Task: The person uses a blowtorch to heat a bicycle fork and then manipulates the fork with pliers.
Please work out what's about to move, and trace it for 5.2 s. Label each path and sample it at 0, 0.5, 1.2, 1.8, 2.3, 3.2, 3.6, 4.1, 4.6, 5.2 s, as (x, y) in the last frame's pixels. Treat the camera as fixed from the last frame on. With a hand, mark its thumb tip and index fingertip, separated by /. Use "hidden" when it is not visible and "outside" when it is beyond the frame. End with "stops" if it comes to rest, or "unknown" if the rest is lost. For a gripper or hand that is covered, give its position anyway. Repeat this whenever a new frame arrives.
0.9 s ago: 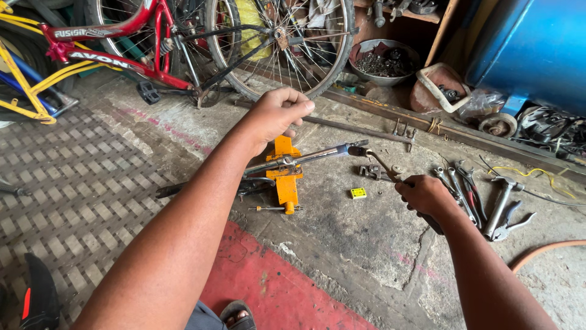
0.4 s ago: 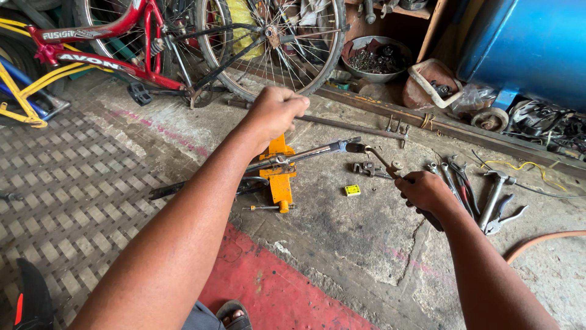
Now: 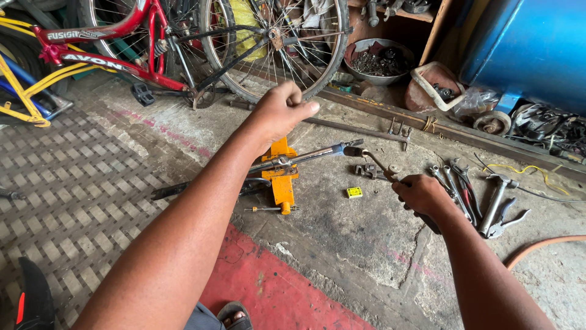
brass gas blowtorch with black handle: (391, 176) (383, 177) (376, 178) (377, 178) (386, 175) (390, 174) (392, 174) (402, 171) (387, 173) (374, 172)
left hand: (315, 109)/(299, 108) (311, 116)/(295, 97) (292, 126)/(293, 109) (287, 124)/(296, 116) (307, 108)/(295, 123) (297, 122)/(305, 108) (317, 128)/(315, 116) (316, 130)/(308, 125) (313, 131)/(306, 127) (310, 143)/(305, 140)
right hand: (394, 186)/(398, 191) (385, 187)/(391, 192) (378, 189)/(385, 197) (379, 188)/(386, 195) (388, 186)/(393, 189) (393, 185)/(397, 189) (396, 184)/(399, 188) (406, 181)/(410, 186) (391, 183)/(394, 188) (375, 180)/(381, 184)

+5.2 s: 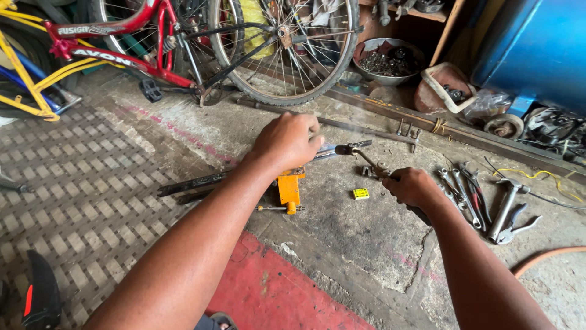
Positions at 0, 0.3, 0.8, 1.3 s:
brass gas blowtorch with black handle: (383, 172) (395, 169) (400, 169) (394, 169)
left hand: (319, 141)/(314, 138) (322, 145)/(316, 136) (330, 148)/(323, 142) (333, 147)/(326, 138)
right hand: (384, 180)/(390, 184) (397, 178)/(402, 183) (404, 179)/(408, 178) (397, 178)/(402, 175)

